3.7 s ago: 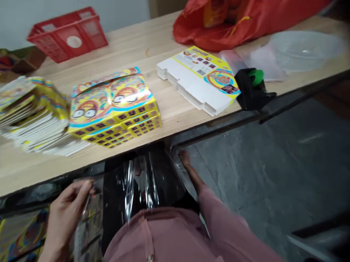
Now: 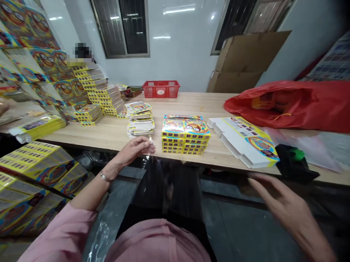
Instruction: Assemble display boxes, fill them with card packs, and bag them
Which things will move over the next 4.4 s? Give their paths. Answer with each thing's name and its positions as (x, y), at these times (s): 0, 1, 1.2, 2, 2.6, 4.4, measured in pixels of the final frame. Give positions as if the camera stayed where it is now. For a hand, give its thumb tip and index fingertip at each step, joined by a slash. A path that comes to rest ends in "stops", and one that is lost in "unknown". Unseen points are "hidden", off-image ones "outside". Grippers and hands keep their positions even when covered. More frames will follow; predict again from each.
clear plastic bag: (167, 182) (155, 196) (145, 203) (177, 166) (184, 142) (182, 143)
left hand: (149, 143)/(149, 145) (152, 164)/(159, 161) (152, 167)/(157, 163) (158, 126)/(158, 128) (169, 109)/(165, 113) (165, 113)/(164, 116)

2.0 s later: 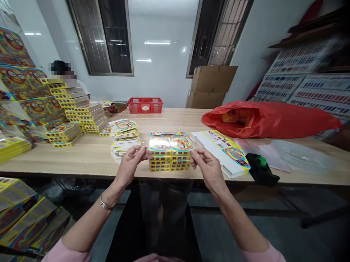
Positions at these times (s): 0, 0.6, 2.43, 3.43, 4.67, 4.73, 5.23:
clear plastic bag: (168, 189) (173, 161) (171, 160) (171, 163) (172, 168) (172, 170) (172, 172)
left hand: (147, 148)/(147, 149) (156, 128)/(152, 132) (152, 131)/(151, 134) (154, 132)/(152, 135) (168, 137)/(171, 133) (169, 140)/(173, 136) (158, 137)/(159, 136)
right hand: (191, 151)/(191, 152) (187, 128)/(187, 132) (182, 127)/(185, 133) (181, 130)/(186, 135) (177, 133)/(173, 131) (175, 137)/(170, 135) (183, 135)/(177, 134)

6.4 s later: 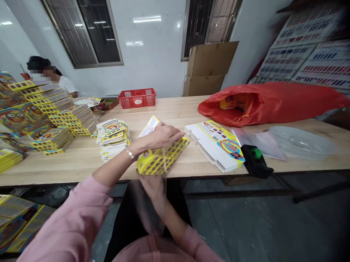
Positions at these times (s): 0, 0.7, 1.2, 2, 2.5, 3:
clear plastic bag: (153, 189) (168, 187) (171, 191) (169, 188) (171, 193) (168, 192)
left hand: (184, 134)/(182, 140) (163, 160)/(169, 148) unknown
right hand: (155, 164)/(147, 158) (217, 176)/(215, 175) (194, 146)/(182, 142) (177, 154)/(184, 141) (173, 160)/(187, 141) unknown

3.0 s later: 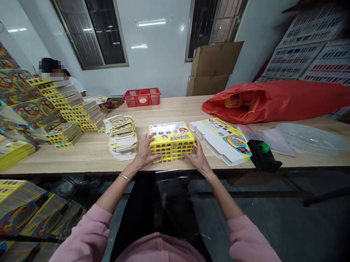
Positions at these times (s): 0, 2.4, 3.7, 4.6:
clear plastic bag: (174, 180) (185, 132) (171, 133) (175, 142)
yellow display box of card packs: (171, 141) (171, 156) (174, 143) (174, 143)
left hand: (162, 156)/(155, 139) (192, 105)/(196, 119) (162, 121)/(161, 121) (161, 147)/(162, 146)

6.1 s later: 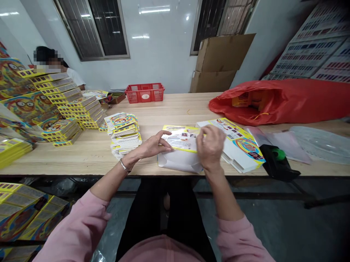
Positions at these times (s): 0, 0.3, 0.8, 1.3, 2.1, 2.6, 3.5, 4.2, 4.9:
left hand: (172, 149)/(173, 136) (167, 149)/(170, 143) (164, 149)/(171, 147) (163, 148)/(169, 144) (155, 112)/(165, 141) (168, 137)/(166, 142) (164, 145)/(164, 151) (164, 153)/(162, 157) (164, 154)/(160, 155)

